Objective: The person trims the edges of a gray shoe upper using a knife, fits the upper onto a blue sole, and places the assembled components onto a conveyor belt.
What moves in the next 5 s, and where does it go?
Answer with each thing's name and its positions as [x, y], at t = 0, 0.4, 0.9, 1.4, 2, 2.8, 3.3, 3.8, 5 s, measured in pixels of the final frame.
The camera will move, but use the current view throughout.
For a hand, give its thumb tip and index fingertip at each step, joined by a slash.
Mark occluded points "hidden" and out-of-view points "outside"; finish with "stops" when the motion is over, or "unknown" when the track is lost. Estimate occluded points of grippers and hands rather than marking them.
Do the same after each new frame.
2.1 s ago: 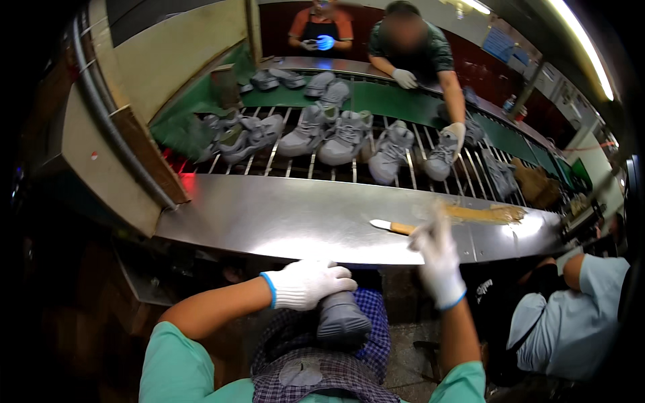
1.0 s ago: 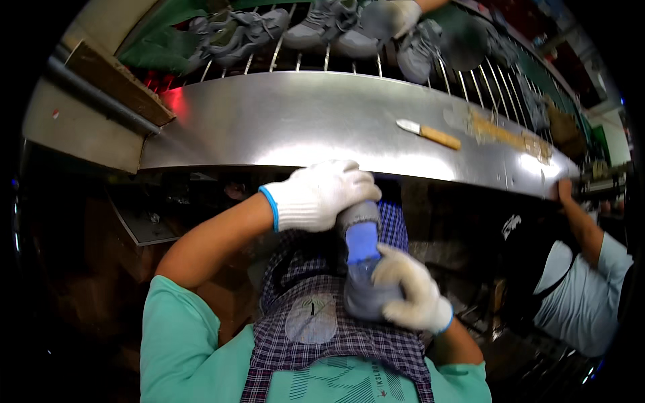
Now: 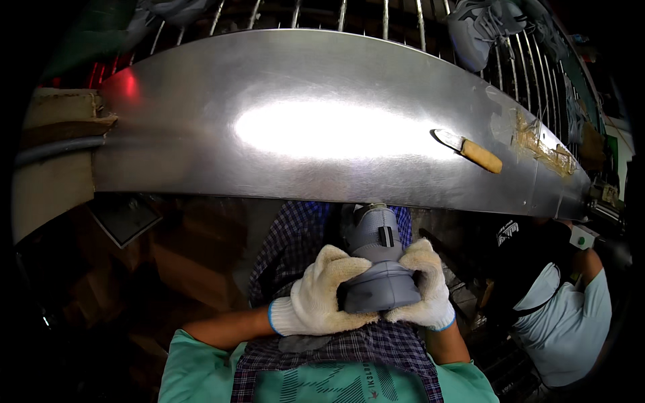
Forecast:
knife with yellow handle: [468, 150] [468, 150] hidden hidden hidden [457, 129] [318, 133] [357, 120] [584, 120]
gray sneaker with sole: [377, 260] [377, 255] [430, 257] [571, 208] [472, 229] [299, 122] [317, 113] [332, 119] [483, 71]
left hand: [372, 316]/[363, 263] [330, 298]/[320, 255] [399, 368]/[430, 190] [499, 266]/[596, 267] [445, 292]/[499, 305] [268, 186]/[217, 157] [308, 149]/[311, 45] [309, 148]/[315, 53] [493, 191]/[573, 104]
right hand: [379, 327]/[400, 263] [372, 298]/[398, 230] [391, 239]/[399, 181] [552, 213]/[606, 158] [510, 201]/[497, 158] [461, 156]/[470, 129] [328, 124]/[312, 135] [382, 161]/[383, 142] [543, 96]/[528, 68]

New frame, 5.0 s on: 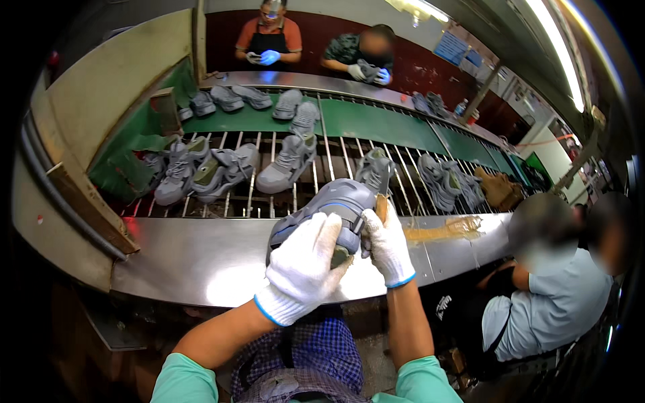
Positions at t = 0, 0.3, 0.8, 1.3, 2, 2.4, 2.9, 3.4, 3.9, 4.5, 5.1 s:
knife with yellow handle: [382, 205] [393, 234] [351, 257] [342, 268] [299, 275] [322, 272] [335, 272] [343, 281] [311, 267] [309, 244] [323, 244]
gray sneaker with sole: [324, 220] [323, 251] [297, 270] [303, 272] [288, 272] [297, 272] [292, 271] [278, 271] [273, 274] [257, 273] [261, 271]
left hand: [344, 261]/[338, 213] [354, 288]/[366, 262] [278, 271]/[281, 229] [287, 282]/[297, 237] [277, 257]/[287, 242] [276, 264]/[284, 242] [319, 284]/[320, 227] [307, 290]/[321, 240] [302, 279]/[297, 223] [287, 285]/[288, 227] [256, 270]/[252, 231]
right hand: [362, 211]/[366, 199] [372, 242]/[379, 229] [342, 270]/[356, 247] [346, 280]/[342, 260] [310, 294]/[297, 272] [329, 292]/[321, 269] [331, 290]/[333, 273] [348, 289]/[345, 269] [311, 278]/[313, 263] [298, 259]/[303, 242] [315, 252]/[328, 241]

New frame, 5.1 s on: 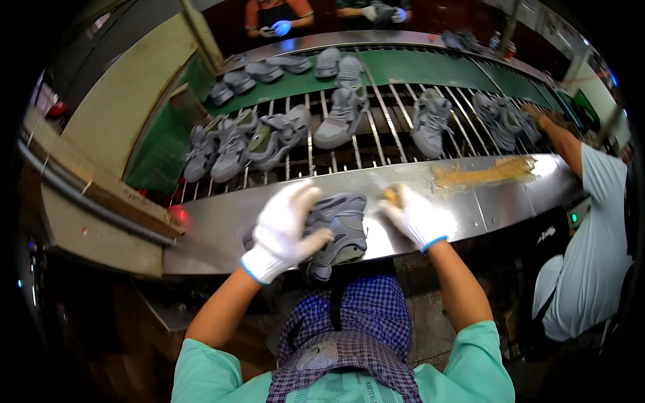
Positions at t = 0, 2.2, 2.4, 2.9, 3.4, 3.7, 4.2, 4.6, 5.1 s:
knife with yellow handle: [390, 195] [413, 184] stops
gray laced shoe upper: [430, 122] [430, 122] [430, 122] [430, 122] [430, 122] [430, 122] [430, 122] [442, 118] [381, 112]
gray shoe sole: [350, 72] [350, 72] [350, 72] [349, 60] [302, 66] [287, 60] [287, 199] stops
gray shoe sole: [290, 63] [290, 63] [290, 63] [290, 60] [250, 41] [202, 89] [205, 217] stops
left hand: [323, 230]/[313, 189] [262, 94]/[256, 82] [278, 88]/[273, 76] [312, 73]/[305, 63] [258, 47]/[247, 39] [209, 118]/[195, 93] [229, 280]/[209, 247] [263, 265]/[247, 245] [283, 206]/[296, 197]
right hand: [382, 205]/[394, 192] [501, 92]/[507, 91] [389, 72]/[396, 57] [360, 83]/[357, 72] [317, 73]/[320, 66] [298, 81]/[305, 68] [327, 196]/[335, 165] [435, 112]/[457, 119] [403, 86]/[404, 72]

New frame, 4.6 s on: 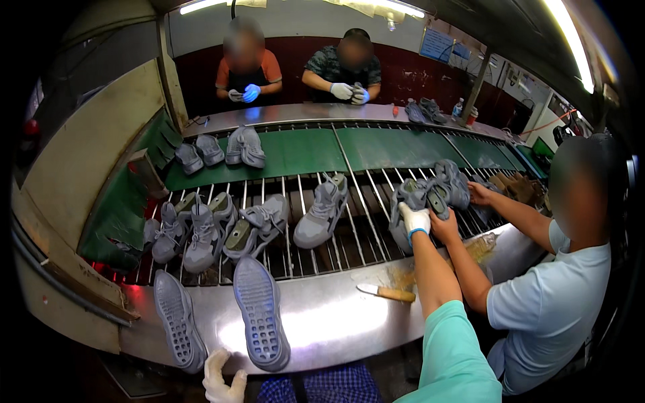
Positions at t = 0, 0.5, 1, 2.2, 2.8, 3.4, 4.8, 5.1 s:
gray laced shoe upper: [408, 210] [358, 239] [331, 402] outside outside outside outside outside
gray shoe sole: [260, 312] [260, 312] [260, 312] [318, 371] [325, 373] [334, 370] [284, 365] [318, 389]
left hand: [241, 372]/[222, 353] [263, 335]/[272, 319] [324, 398]/[332, 352] [307, 382]/[316, 362] [310, 389]/[323, 375] [321, 401]/[323, 358] [283, 366]/[299, 348] [276, 392]/[272, 342]
right hand: [402, 205]/[423, 207] [382, 210]/[384, 192] [443, 344]/[405, 343] [355, 389]/[340, 389] [351, 392]/[334, 389] [382, 382]/[352, 370] [323, 383]/[312, 377] outside

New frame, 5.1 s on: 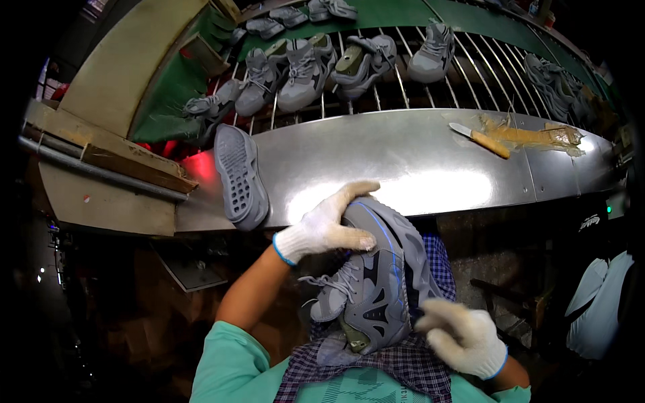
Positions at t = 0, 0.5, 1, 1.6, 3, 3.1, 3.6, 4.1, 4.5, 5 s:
gray laced shoe upper: [365, 282] [369, 268] [367, 278] [371, 276] [417, 289] [401, 278] [415, 278] [351, 271] [408, 238] [387, 237]
gray shoe sole: [413, 257] [422, 272] [413, 265] [411, 264] [442, 229] [409, 227] [432, 286] [413, 273] [398, 295] [399, 306]
left hand: [374, 247]/[370, 184] [389, 248]/[379, 167] [403, 204]/[393, 202] [403, 190]/[383, 204] [350, 233]/[378, 226] [325, 247]/[367, 234] [395, 290]/[394, 242] [339, 266]/[350, 237] [396, 291]/[399, 245] [386, 321]/[390, 283]
right hand: [425, 344]/[427, 300] [389, 199]/[381, 176] [412, 252]/[413, 204] [410, 258]/[408, 213] [468, 347]/[538, 205] [444, 294]/[457, 230] [383, 254]/[384, 201] [439, 276]/[428, 271] [393, 335]/[397, 272] [401, 322]/[406, 284]

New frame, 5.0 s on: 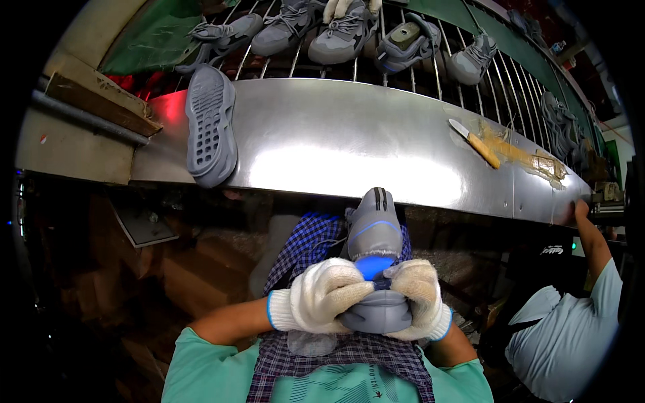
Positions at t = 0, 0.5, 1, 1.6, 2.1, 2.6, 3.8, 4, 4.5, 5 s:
knife with yellow handle: [476, 143] [476, 143] [476, 143] [476, 143] [476, 143] hidden [441, 170] [464, 155] [436, 151] [413, 173]
gray laced shoe upper: [374, 230] [378, 242] [377, 260] [375, 254] [379, 246] [346, 141] [358, 170] [375, 175] [368, 160] [345, 160]
gray shoe sole: [375, 308] [381, 294] [385, 301] [385, 286] [386, 283] [376, 116] [384, 133] [405, 136] [363, 114] [356, 118]
left hand: [356, 320]/[372, 284] [372, 299]/[369, 266] [369, 302]/[370, 266] [381, 292]/[377, 250] [363, 265]/[363, 205] [313, 99]/[295, 94] [363, 179]/[358, 111] [404, 167]/[409, 113] [288, 169]/[293, 80] [324, 158]/[326, 101]
right hand: [373, 325]/[389, 288] [383, 318]/[391, 281] [387, 321]/[384, 289] [401, 299]/[364, 252] [364, 304]/[379, 248] [437, 112]/[434, 98] [435, 173]/[435, 172] [447, 166]/[449, 157] [427, 161]/[427, 153] [411, 193]/[426, 171]

